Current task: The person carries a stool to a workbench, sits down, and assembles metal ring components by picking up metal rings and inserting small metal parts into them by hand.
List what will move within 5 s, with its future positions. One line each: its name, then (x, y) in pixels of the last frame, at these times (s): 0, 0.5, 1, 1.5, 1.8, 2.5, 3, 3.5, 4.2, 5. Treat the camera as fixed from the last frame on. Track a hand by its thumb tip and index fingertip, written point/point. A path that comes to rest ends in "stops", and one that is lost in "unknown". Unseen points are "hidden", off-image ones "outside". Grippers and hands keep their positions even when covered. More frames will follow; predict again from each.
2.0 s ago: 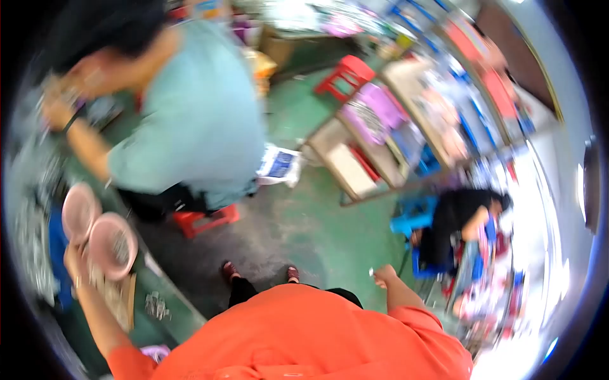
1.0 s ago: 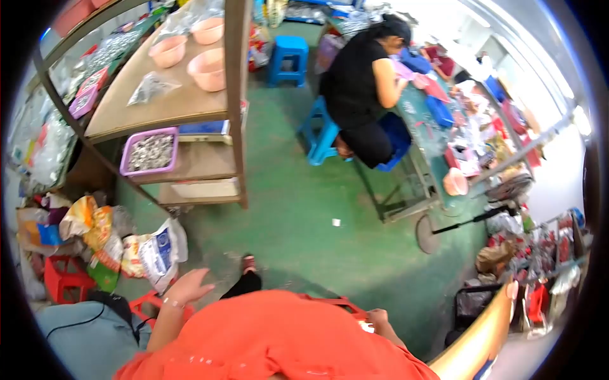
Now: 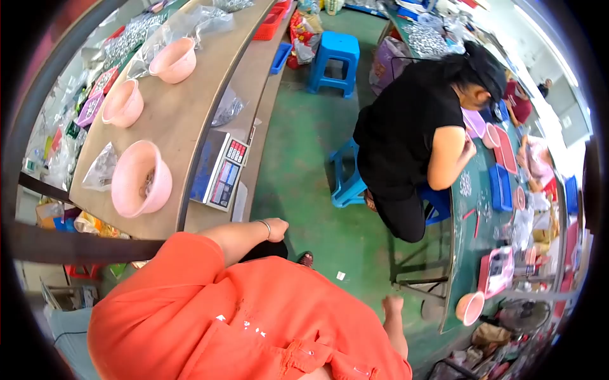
left hand: (280, 236)/(282, 232) (282, 146)/(284, 146) (293, 95)/(294, 97) (302, 61)/(303, 65) (307, 49)/(308, 51) outside outside outside outside outside
right hand: (381, 299)/(381, 301) (322, 162)/(326, 163) (312, 103)/(314, 104) (321, 70)/(323, 72) (330, 61)/(332, 63) outside outside outside outside outside

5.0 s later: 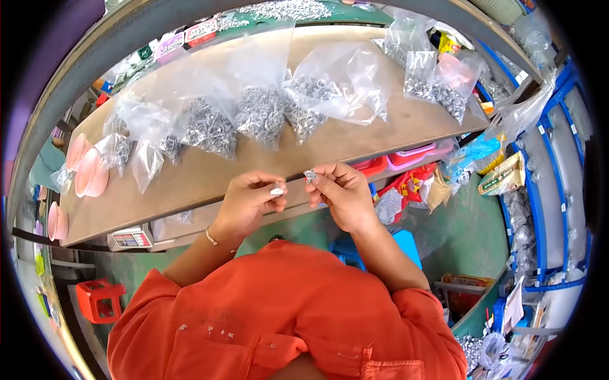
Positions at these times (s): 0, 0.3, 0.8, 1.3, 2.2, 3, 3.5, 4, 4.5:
clear bag of metal rings: (162, 150) (162, 150) (162, 150) (162, 150) (162, 150) (162, 150) (162, 150) (162, 150) (155, 130)
small silver metal part: (277, 191) (296, 193) (292, 196) (287, 198) (209, 182) hidden hidden hidden hidden
small silver metal part: (310, 176) (310, 190) (303, 194) (302, 198) hidden hidden hidden hidden hidden
left hand: (278, 185)/(282, 180) (294, 186)/(298, 183) (289, 190)/(294, 187) (285, 194)/(288, 191) (203, 181)/(204, 175) (136, 202)/(126, 188) (94, 322)/(81, 322) (145, 157)/(132, 144) (156, 122)/(157, 122)
right hand: (316, 176)/(312, 171) (314, 189)/(308, 184) (305, 193)/(299, 189) (303, 199)/(299, 190) (320, 69)/(308, 60) (347, 175)/(338, 170) (347, 197)/(341, 195) (347, 205)/(341, 202) (334, 209)/(327, 206)

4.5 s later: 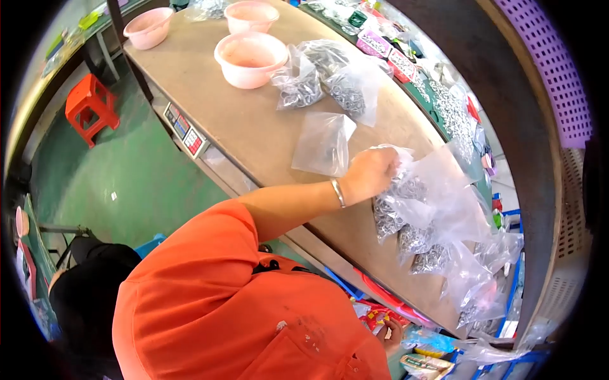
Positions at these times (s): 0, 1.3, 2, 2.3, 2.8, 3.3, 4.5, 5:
small clear bag of metal parts: (353, 91) (349, 170) (347, 233) (351, 233) (349, 229) (354, 231) (359, 235) (392, 279)
clear bag of metal rings: (381, 160) (358, 184) stops
left hand: (396, 164)/(393, 162) (381, 184)/(369, 176) (364, 291)/(353, 283) (370, 283)/(355, 287) (364, 286)/(354, 287) (371, 280)/(355, 281) (376, 287)/(356, 287) (455, 228)/(475, 213)
right hand: (387, 327)/(387, 324) (398, 301)/(400, 297) (373, 264)/(382, 255) (396, 278)/(401, 274) (367, 253)/(368, 253) (396, 259)/(394, 253) (391, 274)/(411, 249) (429, 274)/(419, 265)

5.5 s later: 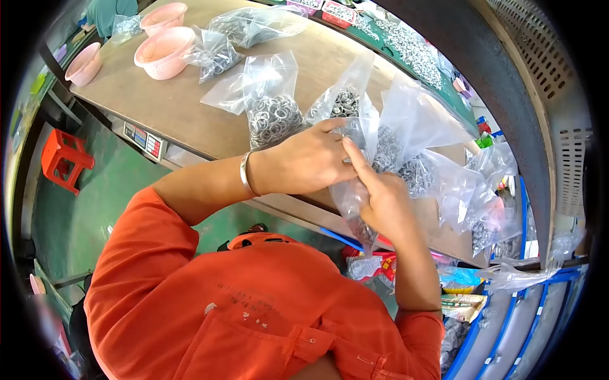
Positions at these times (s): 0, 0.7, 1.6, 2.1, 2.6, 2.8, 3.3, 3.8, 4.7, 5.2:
small clear bag of metal parts: (356, 211) (396, 200) (367, 88) hidden hidden hidden hidden hidden hidden hidden
left hand: (341, 171)/(354, 168) (315, 131)/(321, 129) (310, 108)/(313, 106) (322, 49)/(324, 43) (349, 180)/(370, 163) (355, 217)/(379, 206) (354, 268)/(364, 263) (335, 284)/(333, 280) (382, 292)/(379, 289) (361, 313)/(366, 304)
right hand: (364, 186)/(356, 139) (411, 140)/(403, 134) (387, 53)/(387, 52) (413, 86)/(418, 77) (411, 252)/(417, 245) (393, 308)/(396, 306) (324, 351)/(331, 351) (312, 376)/(315, 378) (341, 329)/(340, 322) (316, 338)/(309, 328)

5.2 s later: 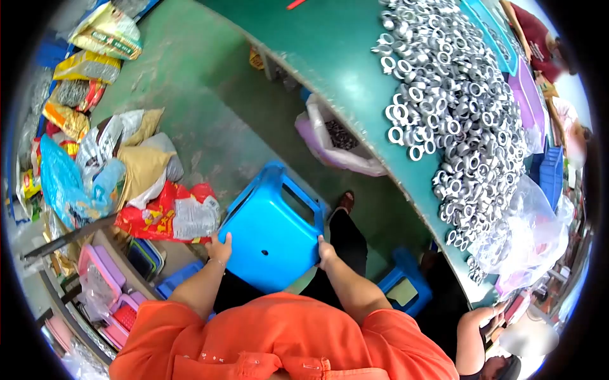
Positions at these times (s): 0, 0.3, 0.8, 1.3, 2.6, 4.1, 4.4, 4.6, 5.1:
blue plastic stool: (269, 236) (291, 218) (299, 208) (276, 211) hidden (322, 170) stops
purple sack with plastic liner: (333, 141) (333, 141) (333, 141) (333, 141) (333, 141) (333, 141) (333, 141) (333, 141) (338, 153)
left hand: (230, 234)/(215, 232) (252, 222)/(238, 220) (283, 178)/(267, 162) (293, 79)/(278, 60) (365, 50)/(362, 28) (327, 42)/(338, 42) (317, 36)/(329, 40) (303, 115)/(303, 122) (340, 105)/(346, 100)
right hand: (318, 233)/(315, 243) (334, 221)/(346, 222) (338, 216)/(334, 228) (322, 222)/(314, 230) (379, 197)/(375, 187) (410, 162)/(420, 161) (410, 168)/(419, 170) (351, 186)/(358, 178) (388, 163)/(395, 157)

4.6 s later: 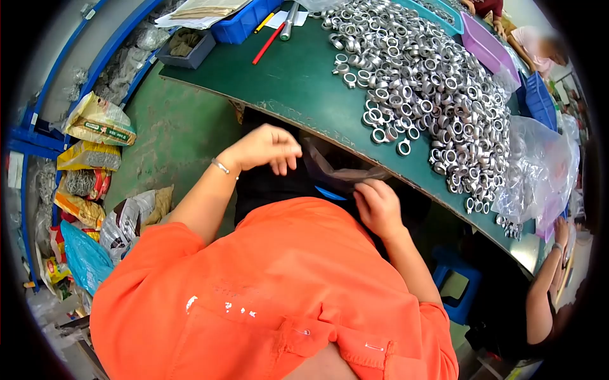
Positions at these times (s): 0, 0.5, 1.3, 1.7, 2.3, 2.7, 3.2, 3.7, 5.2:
metal ring: (403, 147) (403, 147) (403, 147) (403, 147) (402, 149) (391, 150) stops
purple sack with plastic liner: (339, 169) (344, 173) (349, 190) (347, 181) (347, 181) hidden hidden hidden hidden
left hand: (295, 148)/(298, 154) (328, 132)/(331, 125) (324, 132)/(325, 123) (321, 134)/(322, 124) (383, 142)/(388, 135) (384, 146)/(388, 146) (382, 150)/(385, 144) (383, 148)/(387, 138) (379, 147)/(382, 137)
right hand: (359, 195)/(362, 185) (387, 165)/(391, 158) (409, 175)/(416, 165) (397, 194)/(403, 180) (402, 154)/(408, 150) (391, 157)/(397, 151) (382, 156)/(395, 135) (387, 153)/(399, 136) (389, 156)/(409, 141)

